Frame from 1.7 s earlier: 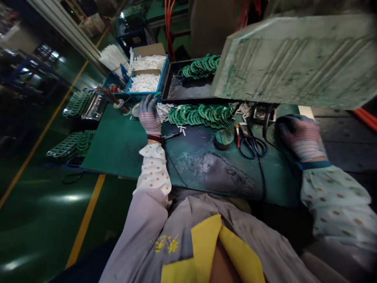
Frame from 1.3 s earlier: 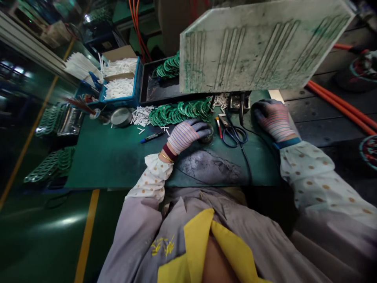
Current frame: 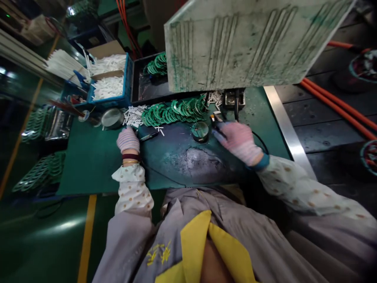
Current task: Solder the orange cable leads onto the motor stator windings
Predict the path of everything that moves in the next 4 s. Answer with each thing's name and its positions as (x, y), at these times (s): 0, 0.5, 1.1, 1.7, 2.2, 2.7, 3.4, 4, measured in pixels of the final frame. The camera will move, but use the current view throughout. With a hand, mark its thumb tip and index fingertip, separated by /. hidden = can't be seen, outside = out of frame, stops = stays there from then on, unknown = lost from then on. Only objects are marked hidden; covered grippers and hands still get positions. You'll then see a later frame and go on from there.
small red-handled brush: (214, 121) (222, 122) (130, 127) (125, 117) (202, 129) (208, 134) stops
left hand: (134, 134)/(136, 132) (126, 132)/(125, 126) (113, 128)/(115, 126) (111, 130)/(112, 127) (127, 126)/(128, 124) (196, 127)/(197, 124) (153, 111)/(155, 104) (135, 112)/(130, 106)
right hand: (216, 131)/(217, 129) (222, 127)/(220, 119) (134, 129)/(132, 126) (127, 122)/(127, 121) (206, 132)/(203, 130) (216, 139)/(210, 138) (210, 132)/(207, 130) (269, 82)/(272, 79)

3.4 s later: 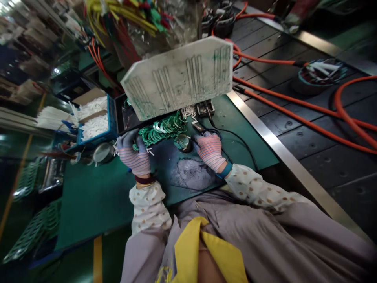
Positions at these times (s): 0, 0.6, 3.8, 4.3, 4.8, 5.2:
motor stator with orange cable: hidden (225, 21) (259, 68) (243, 113) (218, 179) (196, 181)
left hand: (137, 137)/(139, 131) (123, 142)/(118, 139) (142, 144)/(143, 145) (134, 141)/(134, 137) (191, 170)/(195, 165) (167, 174)/(170, 170)
right hand: (195, 142)/(193, 140) (229, 89)/(230, 86) (253, 76)/(262, 68) unknown

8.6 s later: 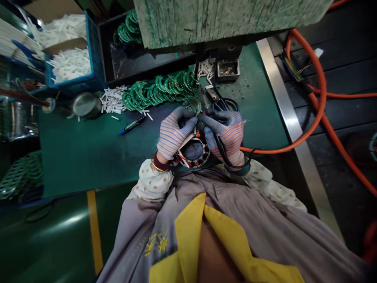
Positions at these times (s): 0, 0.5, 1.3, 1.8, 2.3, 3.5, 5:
black soldering iron: (216, 135) (227, 147) (223, 149) (224, 148) (225, 147) (218, 134) (210, 129)
left hand: (203, 115)/(193, 120) (199, 116)/(189, 115) (190, 120)/(185, 119) (190, 119)/(185, 119) (191, 118)/(186, 119) (192, 112)/(186, 115) (188, 114)/(185, 116)
right hand: (200, 131)/(198, 120) (209, 143)/(205, 138) (209, 149)/(206, 144) unknown

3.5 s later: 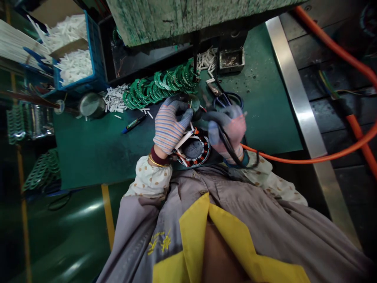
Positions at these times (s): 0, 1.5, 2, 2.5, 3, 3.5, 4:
black soldering iron: (219, 131) (212, 126) (221, 144) (221, 144) (207, 129) (221, 143) (221, 143)
right hand: (208, 123)/(203, 118) (196, 116)/(192, 105) (207, 145)/(203, 139) (204, 138)/(203, 136) (193, 119)/(191, 107) (205, 142)/(202, 138) (204, 141)/(203, 138)

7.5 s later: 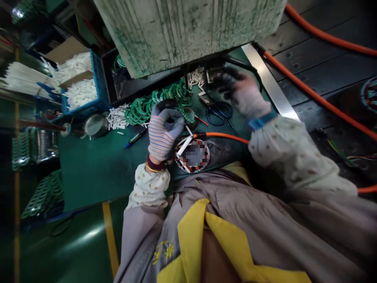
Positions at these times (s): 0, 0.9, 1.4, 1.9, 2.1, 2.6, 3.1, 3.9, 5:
motor stator with orange cable: (193, 155) (191, 154) (249, 123) (313, 89) (353, 76) hidden hidden hidden hidden
small red-handled brush: (201, 120) (201, 120) (201, 120) (201, 120) (201, 120) (201, 120) (201, 120) (201, 120) (199, 130)
black soldering iron: (234, 64) (221, 77) stops
blue and black marker pen: (136, 138) (161, 156) (156, 142) stops
left hand: (181, 117)/(178, 119) (166, 158)/(169, 153) (148, 133)/(153, 128) (142, 124)/(144, 124) (142, 124)/(144, 123) (140, 110)/(140, 107) (150, 101)/(157, 96) (179, 126)/(190, 121) (176, 116)/(181, 112)
right hand: (207, 84)/(202, 93) (213, 149)/(206, 143) unknown

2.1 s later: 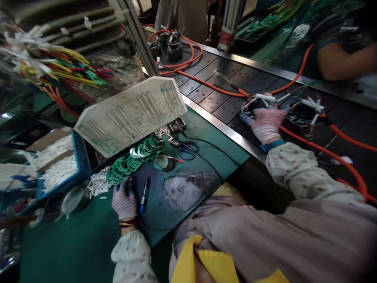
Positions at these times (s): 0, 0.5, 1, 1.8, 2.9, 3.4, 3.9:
small red-handled brush: (176, 160) (176, 160) (176, 160) (176, 160) (181, 171) (174, 158) (174, 158)
left hand: (128, 182)/(130, 179) (124, 171)/(124, 169) (133, 159)/(139, 153) (159, 177)/(167, 169) (157, 165)/(160, 161) (166, 186)/(174, 182) (200, 183)/(206, 179)
right hand: (240, 104)/(254, 118) (212, 141)/(216, 139) (210, 148)/(211, 146) (210, 146)/(209, 145) (184, 173)/(178, 167) unknown

